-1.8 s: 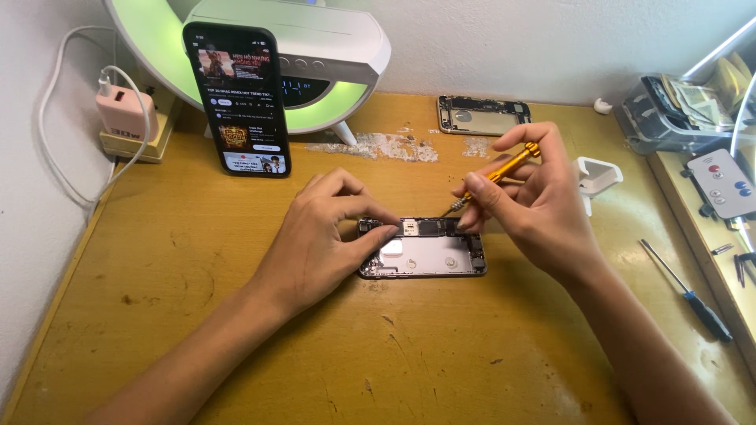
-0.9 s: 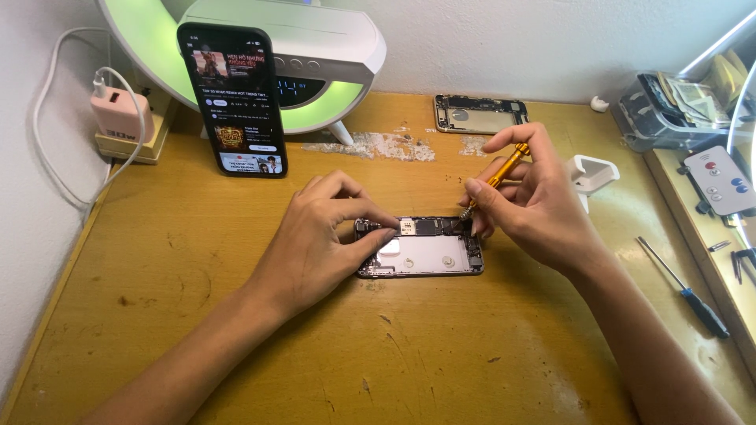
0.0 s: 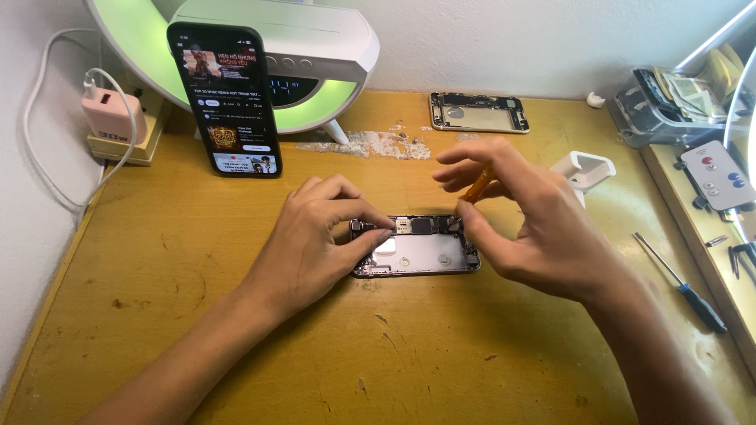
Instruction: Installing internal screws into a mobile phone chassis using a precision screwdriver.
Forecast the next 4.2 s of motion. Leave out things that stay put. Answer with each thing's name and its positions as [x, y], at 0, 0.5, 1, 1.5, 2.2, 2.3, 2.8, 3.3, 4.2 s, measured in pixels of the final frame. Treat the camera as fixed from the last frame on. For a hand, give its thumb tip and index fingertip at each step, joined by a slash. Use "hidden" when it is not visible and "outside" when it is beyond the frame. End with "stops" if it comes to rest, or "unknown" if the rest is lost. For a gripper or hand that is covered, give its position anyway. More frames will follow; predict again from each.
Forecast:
gold precision screwdriver: [478, 187] [479, 192] [476, 191] [476, 195] [475, 195] [476, 195] [479, 189] [457, 206] [456, 206]
left hand: [387, 234]/[391, 232] [388, 234]/[392, 230] [388, 234]/[390, 230] [386, 234]/[389, 231] [386, 233]/[387, 232] [387, 233]/[389, 232] [396, 242]/[388, 231] [407, 243]/[389, 235] [409, 245]/[389, 235]
right hand: [463, 215]/[440, 163] [461, 214]/[440, 178] [467, 214]/[436, 166] [463, 215]/[437, 185] [454, 216]/[436, 179] [450, 219]/[438, 183] [453, 216]/[457, 134] [421, 226]/[445, 156] [423, 224]/[445, 160]

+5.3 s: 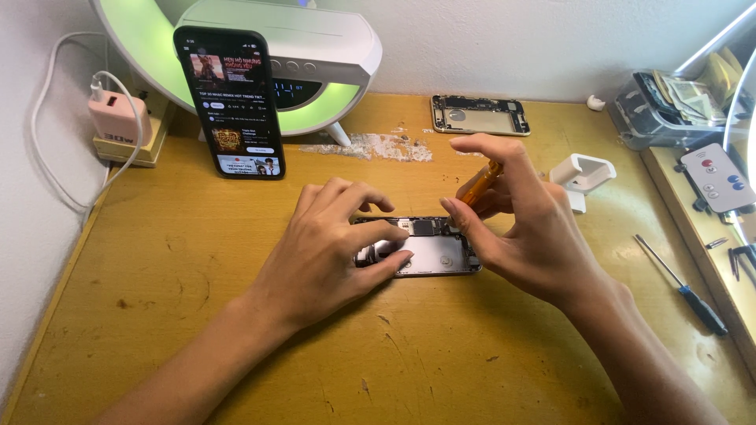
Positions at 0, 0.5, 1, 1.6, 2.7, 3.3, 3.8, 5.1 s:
gold precision screwdriver: [476, 188] [471, 191] [467, 194] [469, 197] [471, 201] [535, 201] [528, 218] [489, 148]
right hand: [448, 208]/[456, 145] [444, 213]/[448, 152] [458, 218]/[433, 158] [442, 221]/[443, 179] [442, 231]/[447, 192] [503, 210]/[559, 151] [496, 230]/[539, 181] [457, 157]/[494, 121]

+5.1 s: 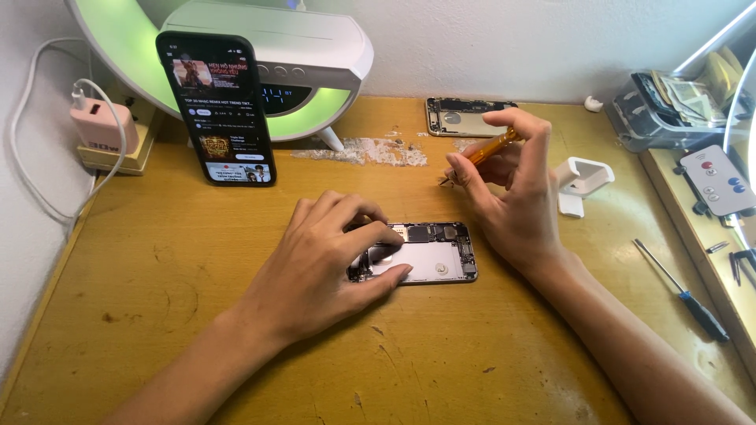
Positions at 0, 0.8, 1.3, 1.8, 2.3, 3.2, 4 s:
gold precision screwdriver: [484, 152] [477, 214] [472, 217] [471, 219] [531, 226] [508, 222] [508, 224]
left hand: [406, 274]/[392, 250] [408, 267]/[401, 256] [406, 265]/[400, 258] [409, 271]/[397, 257] [413, 288]/[403, 246] stops
right hand: [452, 162]/[489, 124] [435, 228]/[493, 180] [430, 231]/[484, 185] [428, 233]/[485, 187] [498, 233]/[552, 190] [498, 225]/[512, 176] [479, 235]/[500, 193]

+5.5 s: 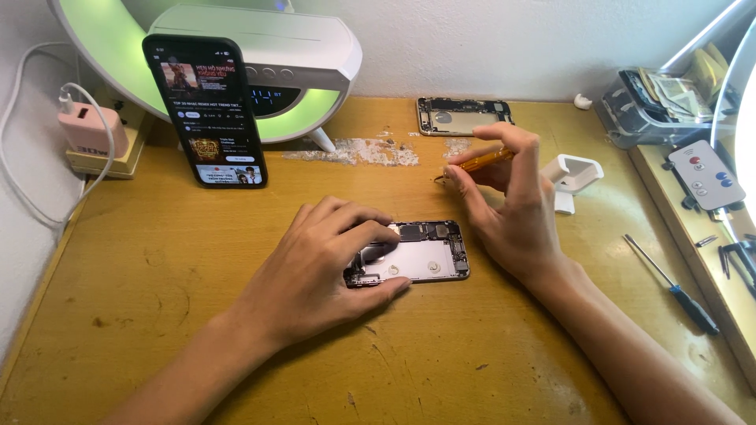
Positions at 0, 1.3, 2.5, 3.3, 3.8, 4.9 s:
gold precision screwdriver: [480, 162] [469, 230] [467, 230] [467, 230] [466, 231] [504, 216]
left hand: [403, 286]/[395, 244] [393, 254]/[384, 252] [394, 257]/[388, 252] [395, 259]/[387, 255] [394, 259]/[388, 257] [405, 284]/[392, 235]
right hand: [451, 172]/[479, 136] [430, 243]/[482, 205] [429, 242]/[476, 203] [429, 240]/[477, 203] [427, 242]/[475, 205] [464, 222]/[529, 172]

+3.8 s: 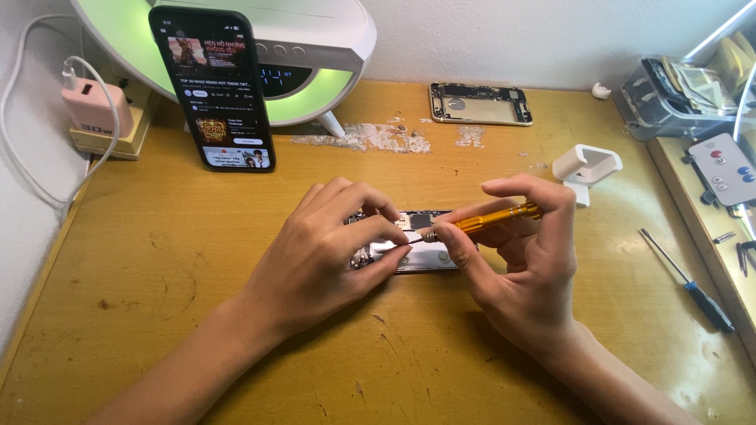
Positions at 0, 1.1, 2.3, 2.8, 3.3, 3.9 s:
gold precision screwdriver: [482, 221] [523, 205] [510, 201] stops
left hand: [406, 248]/[400, 245] [416, 274]/[404, 224] stops
right hand: [441, 231]/[493, 194] [479, 212]/[552, 160] [511, 201]/[519, 153] [496, 189]/[505, 161] [498, 188]/[505, 158] [508, 179]/[501, 163]

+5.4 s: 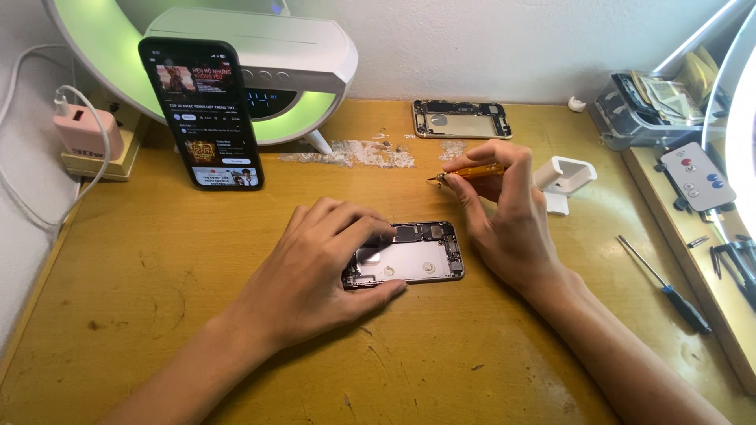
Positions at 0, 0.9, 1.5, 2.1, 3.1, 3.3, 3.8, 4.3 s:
gold precision screwdriver: [475, 171] [457, 216] [453, 229] [448, 236] [505, 216] [509, 212] stops
left hand: [402, 289]/[393, 239] [390, 256]/[380, 241] [383, 254]/[379, 248] [383, 255]/[377, 250] [396, 274]/[385, 241] stops
right hand: [451, 182]/[475, 159] [433, 223]/[465, 190] [429, 237]/[461, 210] [418, 248]/[450, 221] [478, 217]/[511, 178] [485, 207]/[517, 175] [485, 203]/[515, 175] [486, 200]/[514, 177]

